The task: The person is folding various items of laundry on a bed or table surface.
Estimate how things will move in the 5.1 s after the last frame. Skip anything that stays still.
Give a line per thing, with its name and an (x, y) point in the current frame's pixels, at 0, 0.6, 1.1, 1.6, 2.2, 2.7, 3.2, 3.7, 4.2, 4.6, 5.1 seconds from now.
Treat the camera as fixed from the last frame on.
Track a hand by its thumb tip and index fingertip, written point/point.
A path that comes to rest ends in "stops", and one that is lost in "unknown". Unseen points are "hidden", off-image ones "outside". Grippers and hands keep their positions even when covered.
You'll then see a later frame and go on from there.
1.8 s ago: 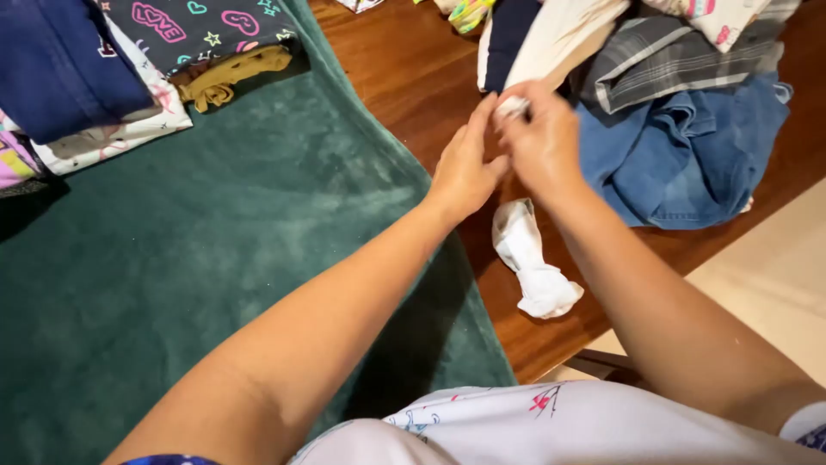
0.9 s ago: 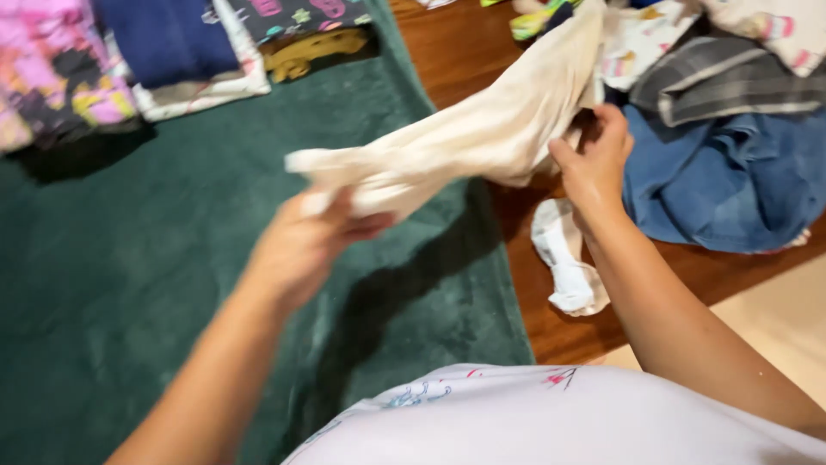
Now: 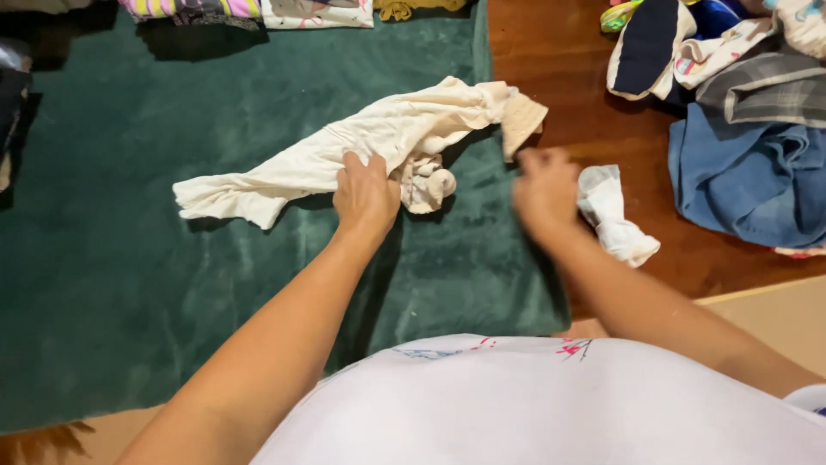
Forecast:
cream shapewear shorts with hook closure: (361, 145) (338, 181) (260, 129) (259, 110) (297, 124) (309, 168) (375, 195) (255, 42) (308, 150) (274, 83) (327, 94)
left hand: (386, 181)/(380, 167) (289, 147)/(286, 143) (46, 56)/(94, 59) outside (106, 99)/(105, 86) (265, 97)/(296, 89) (336, 122)/(357, 116) outside (220, 124)/(218, 136) (307, 109)/(311, 97) (176, 89)/(223, 75)
right hand: (523, 181)/(523, 153) (335, 85)/(338, 103) outside outside (423, 51)/outside (311, 155)/(305, 160) (289, 124)/(293, 125) outside outside/(325, 5) outside outside

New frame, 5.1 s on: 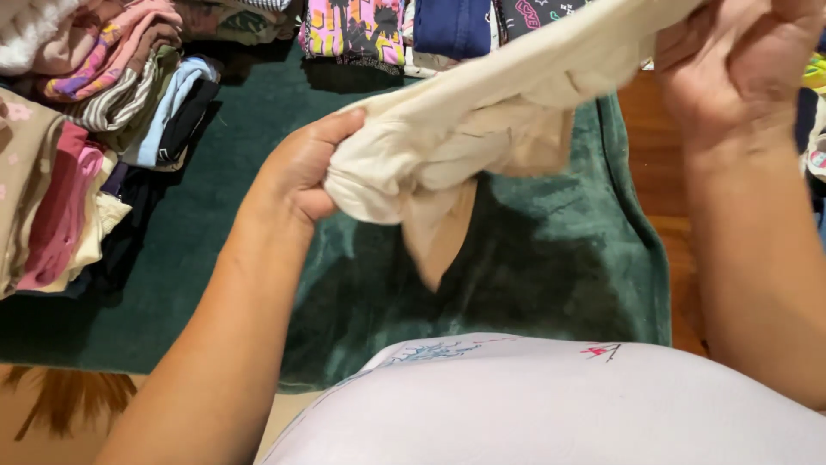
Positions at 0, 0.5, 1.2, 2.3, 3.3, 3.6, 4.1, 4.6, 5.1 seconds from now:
cream shapewear shorts with hook closure: (478, 129) (462, 191) (474, 199) (468, 177) (393, 108) (418, 174) (449, 171) (440, 167) (442, 184)
left hand: (364, 112)/(394, 104) (459, 178)/(465, 102) (453, 121)/(486, 126) (417, 120)/(424, 104) (165, 63)/(181, 62) unknown
right hand: outside (432, 175)/(413, 170) (460, 151)/(441, 149) (481, 183)/(474, 152) (599, 118)/(586, 22) (569, 152)/(564, 87) (598, 213)/(613, 169) (591, 188)/(587, 198) (583, 205)/(582, 216)

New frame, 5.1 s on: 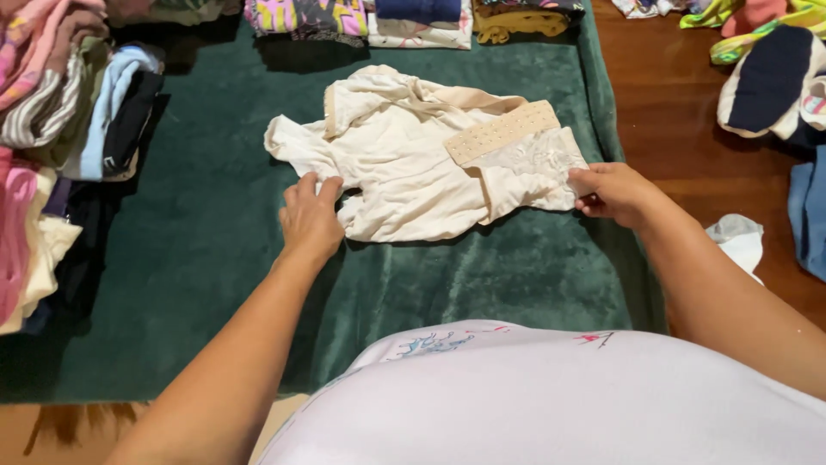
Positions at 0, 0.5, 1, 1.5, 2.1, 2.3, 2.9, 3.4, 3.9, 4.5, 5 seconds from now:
cream shapewear shorts with hook closure: (419, 161) (415, 159) (416, 165) (423, 159) (410, 226) (410, 226) (406, 252) (409, 241) (400, 223) (409, 224) (411, 230)
left hand: (332, 217)/(337, 184) (373, 224)/(358, 220) (357, 217)/(361, 233) (373, 219)/(371, 214) (310, 276)/(309, 272) (275, 180)/(279, 178) (272, 172)/(261, 172) (252, 131)/(255, 142) (227, 69)/(225, 80) (293, 177)/(287, 178) (334, 115)/(333, 111)
right hand: (570, 171)/(569, 183) (566, 179)/(565, 190) (573, 175)/(571, 182) (591, 163)/(586, 170) (575, 246)/(590, 250) (520, 164)/(522, 160) (449, 135)/(444, 113) (491, 98)/(488, 102) (475, 95)/(476, 77) (478, 87)/(476, 93) (480, 89)/(473, 90)

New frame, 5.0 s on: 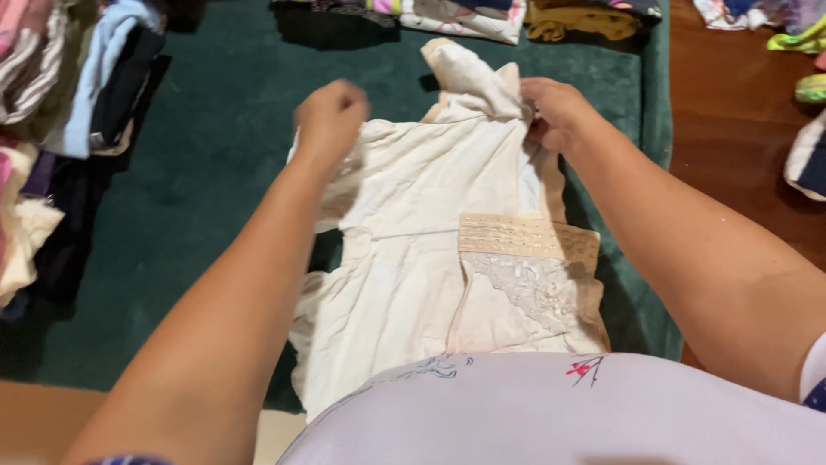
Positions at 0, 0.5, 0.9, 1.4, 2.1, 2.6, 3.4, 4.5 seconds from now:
cream shapewear shorts with hook closure: (432, 232) (435, 240) (437, 246) (436, 242) (427, 256) (431, 260) stops
left hand: (360, 103)/(360, 99) (467, 130)/(470, 123) (506, 151)/(493, 120) (476, 123)/(471, 98) (534, 178)/(541, 167) (552, 181)/(559, 182) (515, 181)/(525, 162) (537, 208)/(532, 208)
right hand: (527, 83)/(518, 82) (512, 103)/(521, 86) (604, 194)/(608, 185) (582, 227)/(593, 222) (567, 252)/(554, 242) (563, 193)/(548, 199) (560, 177)/(556, 176) (555, 209)/(550, 205)

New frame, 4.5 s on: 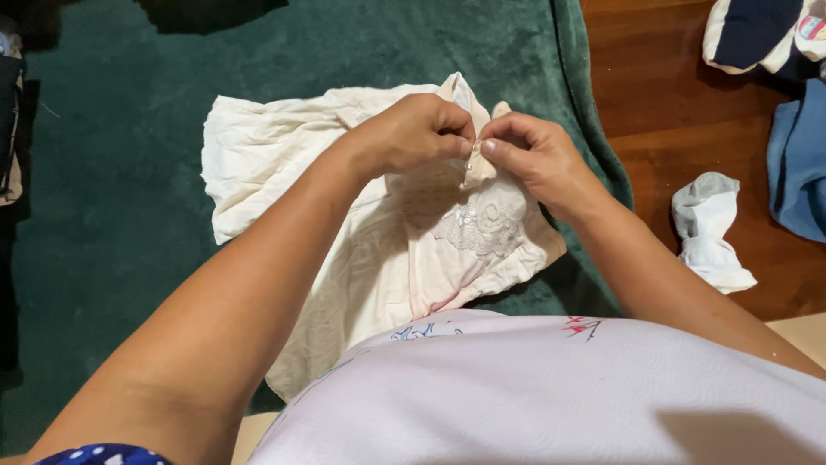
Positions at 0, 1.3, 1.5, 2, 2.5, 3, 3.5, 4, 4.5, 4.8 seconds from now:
left hand: (467, 149)/(464, 151) (464, 137)/(475, 116) (478, 172)/(521, 129) (457, 186)/(452, 173) (481, 138)/(471, 133) (490, 127)/(478, 121) (468, 148)/(479, 140) (472, 145)/(473, 142) (459, 159)/(474, 149) (462, 156)/(469, 151)
right hand: (485, 147)/(481, 144) (488, 137)/(488, 134) (496, 137)/(502, 115) (517, 144)/(512, 146) (493, 149)/(492, 149) (495, 145)/(499, 145) (481, 157)/(474, 146) (486, 158)/(473, 149) (480, 157)/(473, 154) (476, 164)/(468, 152)

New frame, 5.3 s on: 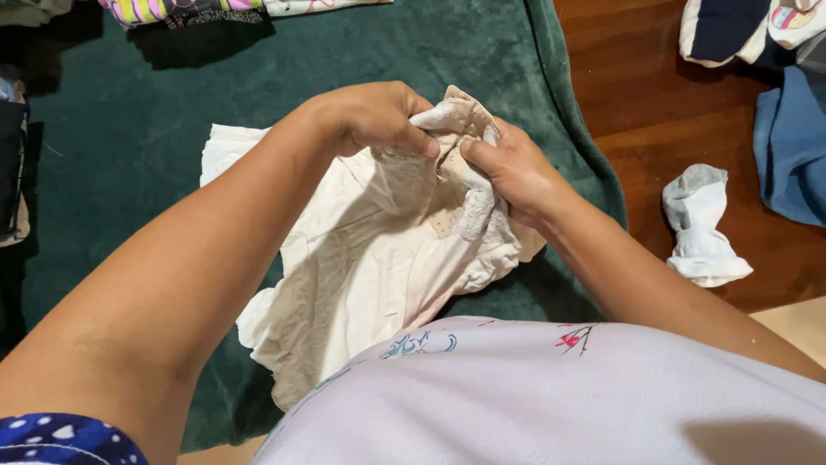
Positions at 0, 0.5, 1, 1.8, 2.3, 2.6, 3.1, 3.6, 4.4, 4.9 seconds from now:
cream shapewear shorts with hook closure: (377, 232) (379, 232) (379, 230) (378, 216) (381, 210) (380, 203) (377, 215) (373, 222) (381, 224) (384, 227)
left hand: (439, 156)/(439, 152) (446, 150)/(452, 141) (440, 147)/(441, 138) (432, 144)/(440, 132) (439, 119)/(438, 104) (373, 111)/(372, 142) (407, 110)/(396, 95) (407, 130)/(394, 136) (410, 136)/(397, 145) (408, 138)/(393, 149)
right hand: (461, 144)/(445, 123) (453, 160)/(449, 120) (456, 156)/(446, 112) (442, 144)/(437, 143) (442, 144)/(433, 142) (466, 134)/(453, 131) (429, 158)/(405, 165) (424, 162)/(420, 153) (423, 152)/(419, 132) (423, 162)/(418, 138)

